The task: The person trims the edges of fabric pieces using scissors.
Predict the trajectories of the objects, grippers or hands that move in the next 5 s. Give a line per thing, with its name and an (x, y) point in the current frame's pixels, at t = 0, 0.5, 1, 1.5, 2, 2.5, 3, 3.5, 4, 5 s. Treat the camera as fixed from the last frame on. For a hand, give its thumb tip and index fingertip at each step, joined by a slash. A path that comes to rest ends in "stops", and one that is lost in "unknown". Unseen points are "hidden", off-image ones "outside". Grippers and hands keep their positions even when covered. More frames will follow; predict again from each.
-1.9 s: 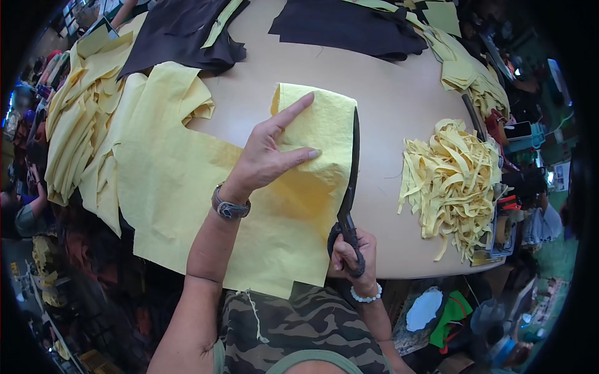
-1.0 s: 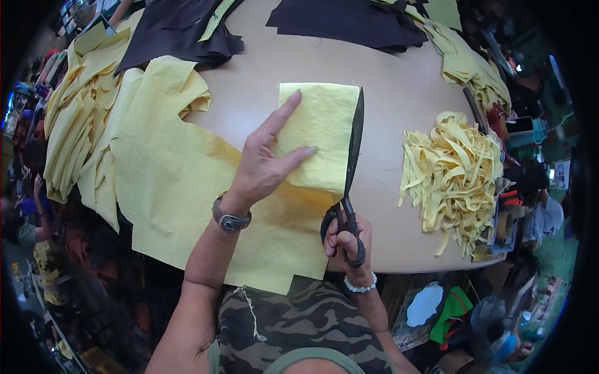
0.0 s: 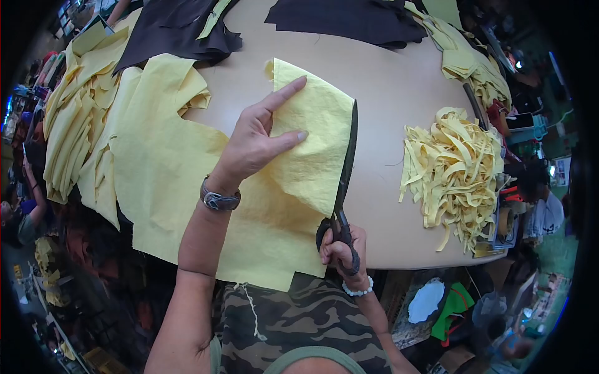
large black scissors: (343, 194) (348, 186) (347, 188) (344, 189) (341, 194) (346, 182) (342, 185) (348, 167) (374, 94) (374, 94)
large yellow fabric panel with straps: (208, 178) (212, 181) (212, 183) (212, 182) (210, 184) (213, 184) (217, 180) (214, 175) (189, 183) (178, 180)
left hand: (308, 134)/(305, 80) (308, 158)/(305, 98) (307, 162)/(304, 102) (306, 160)/(304, 103) (303, 149)/(299, 91) (302, 161)/(302, 102) (299, 163)/(300, 106) (286, 167)/(288, 116) (208, 153)/(224, 109) (206, 206)/(158, 191)
right hand: (327, 241)/(327, 244) (334, 234)/(329, 232) (329, 234)/(329, 232) (317, 229)/(327, 239) (320, 242)/(321, 241) (322, 230)/(324, 225) (316, 230)/(324, 233) (326, 203)/(338, 213) (314, 122)/(331, 99) (271, 124)/(275, 98)

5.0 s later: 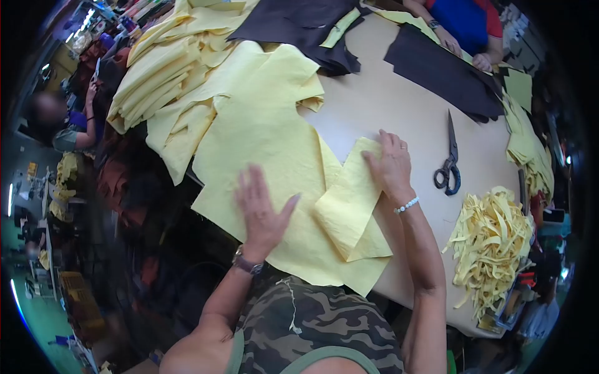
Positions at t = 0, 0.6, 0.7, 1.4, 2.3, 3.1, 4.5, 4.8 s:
large black scissors: (452, 157) (452, 157) (452, 157) (451, 157) (405, 271) (400, 252) (400, 253) (403, 263)
large yellow fabric panel with straps: (276, 164) (325, 141) (314, 137) (271, 99) (282, 125) (286, 124) (299, 127) (308, 126)
left hand: (295, 197)/(257, 165) (319, 100)/(323, 101) (323, 81)/(322, 83) (302, 145)/(278, 120) (387, 195)/(397, 188) (387, 209)/(399, 204) (389, 210)/(398, 201) (390, 192)/(393, 188)
right hand: (372, 151)/(383, 132) (436, 198)/(442, 188) (427, 209)/(434, 194) (439, 186)/(443, 175) (392, 301)/(395, 303) (385, 281)/(388, 289) (382, 282)/(387, 291) (382, 299)/(393, 307)

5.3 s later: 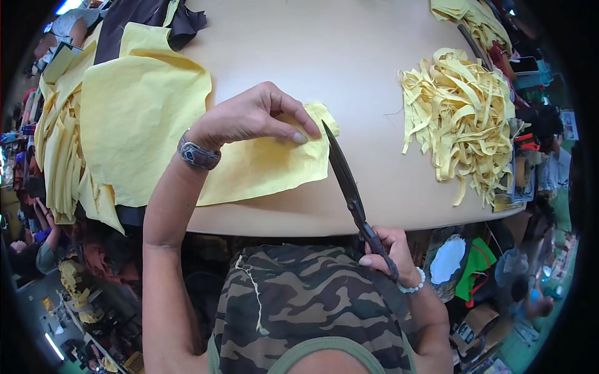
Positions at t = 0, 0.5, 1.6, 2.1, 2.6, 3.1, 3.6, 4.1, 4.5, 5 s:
large black scissors: (355, 204) (346, 198) (347, 203) (344, 196) (356, 165) (342, 46) stops
large yellow fabric panel with straps: (154, 126) (155, 130) (165, 123) (165, 122) (161, 126) (143, 133) (148, 125) (148, 116) (169, 70) (223, 4)
short yellow fabric strip: hidden hidden hidden hidden (324, 122) (307, 120) (356, 117) (392, 117) stops
left hand: (301, 144)/(316, 133) (300, 149)/(313, 140) (299, 155)/(312, 144) (298, 158)/(310, 150) (287, 165)/(302, 163) (297, 196)/(314, 194) (186, 115)/(164, 98) (185, 119)/(175, 102) (193, 102)/(183, 77) (228, 31)/(224, 0)
right hand: (356, 261)/(372, 256) (345, 254)/(360, 247) (347, 254)/(367, 252) (343, 255)/(361, 243) (354, 215)/(374, 218) (314, 129)/(310, 104) (323, 66)/(321, 55) (153, 11)/(155, 8) outside (345, 67)/(351, 55)

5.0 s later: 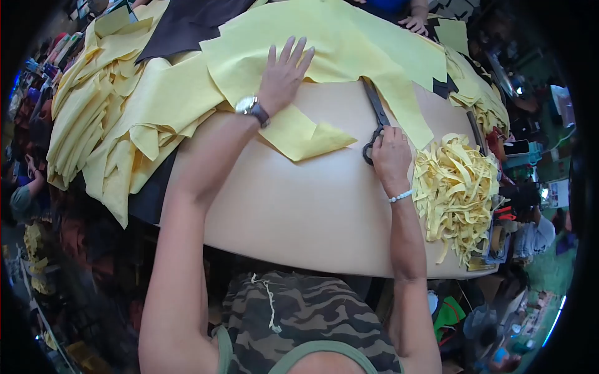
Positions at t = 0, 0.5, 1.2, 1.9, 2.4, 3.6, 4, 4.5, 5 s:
large black scissors: (381, 120) (369, 183) (353, 277) (343, 259) (345, 263) (343, 259) (341, 256) (335, 247) (335, 245)
large yellow fabric panel with straps: (304, 51) (279, 93) (272, 117) (270, 124) (273, 129) (268, 142) (268, 142) (268, 145) (268, 148)
left hand: (298, 76)/(307, 48) (297, 200)/(287, 157) (308, 235)/(318, 222) (311, 240)/(320, 226) (310, 239)/(321, 226) (311, 243)/(322, 229) (308, 243)/(319, 228) (309, 246)/(318, 232) (308, 249)/(320, 234)
right hand: (378, 139)/(386, 130) (372, 220)/(375, 212) (355, 316)/(368, 315) (341, 298)/(357, 296) (343, 297)/(357, 300) (342, 291)/(355, 295) (341, 291)/(353, 294) (337, 283)/(349, 283) (336, 280)/(348, 282)

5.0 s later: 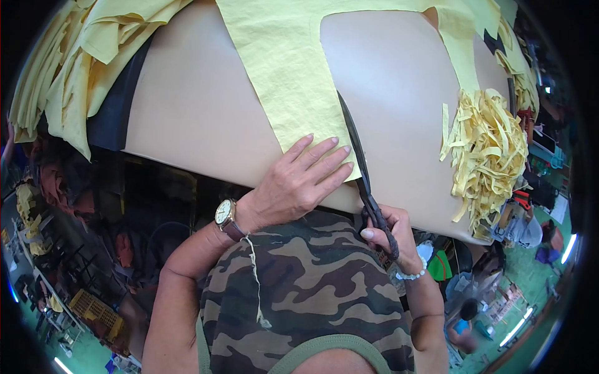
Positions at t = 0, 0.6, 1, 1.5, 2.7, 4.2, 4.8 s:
large black scissors: (363, 181) (364, 185) (365, 187) (364, 181) (361, 166) (353, 157) (348, 150)
large yellow fabric panel with straps: (285, 33) (287, 38) (288, 41) (303, 6) (296, 9) (304, 4) (301, 4)
left hand: (328, 182)/(348, 165) (329, 184)/(350, 166) (322, 182)/(348, 156) (328, 185)/(345, 158) (324, 195)/(341, 175) (287, 92)/(285, 28) (293, 102)/(281, 30)
right hand: (359, 230)/(371, 232) (358, 236)/(372, 235) (357, 233)/(375, 237) (361, 228)/(376, 234) (360, 214)/(373, 220) (355, 207)/(361, 214) (346, 198)/(350, 208)

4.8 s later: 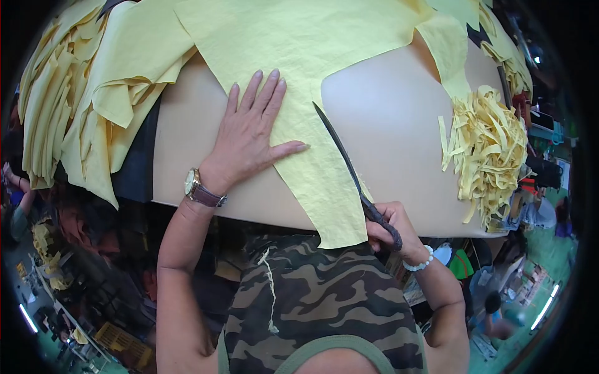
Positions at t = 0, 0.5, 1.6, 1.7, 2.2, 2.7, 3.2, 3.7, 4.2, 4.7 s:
large black scissors: (356, 181) (347, 167) (348, 176) (348, 176) (355, 185) (369, 184) (375, 194) (379, 182) (378, 219) (380, 219)
large yellow fabric panel with straps: (295, 51) hidden (296, 58) (295, 58) (294, 78) (319, 74) (322, 77) (332, 88) (336, 93) (340, 102)
right hand: (359, 224)/(364, 232) (352, 223)/(353, 230) (347, 221)/(347, 228) (345, 219)/(345, 226) (353, 239)/(354, 245) (364, 249)/(363, 255) (369, 245)/(368, 251) (369, 254)/(369, 260) stops

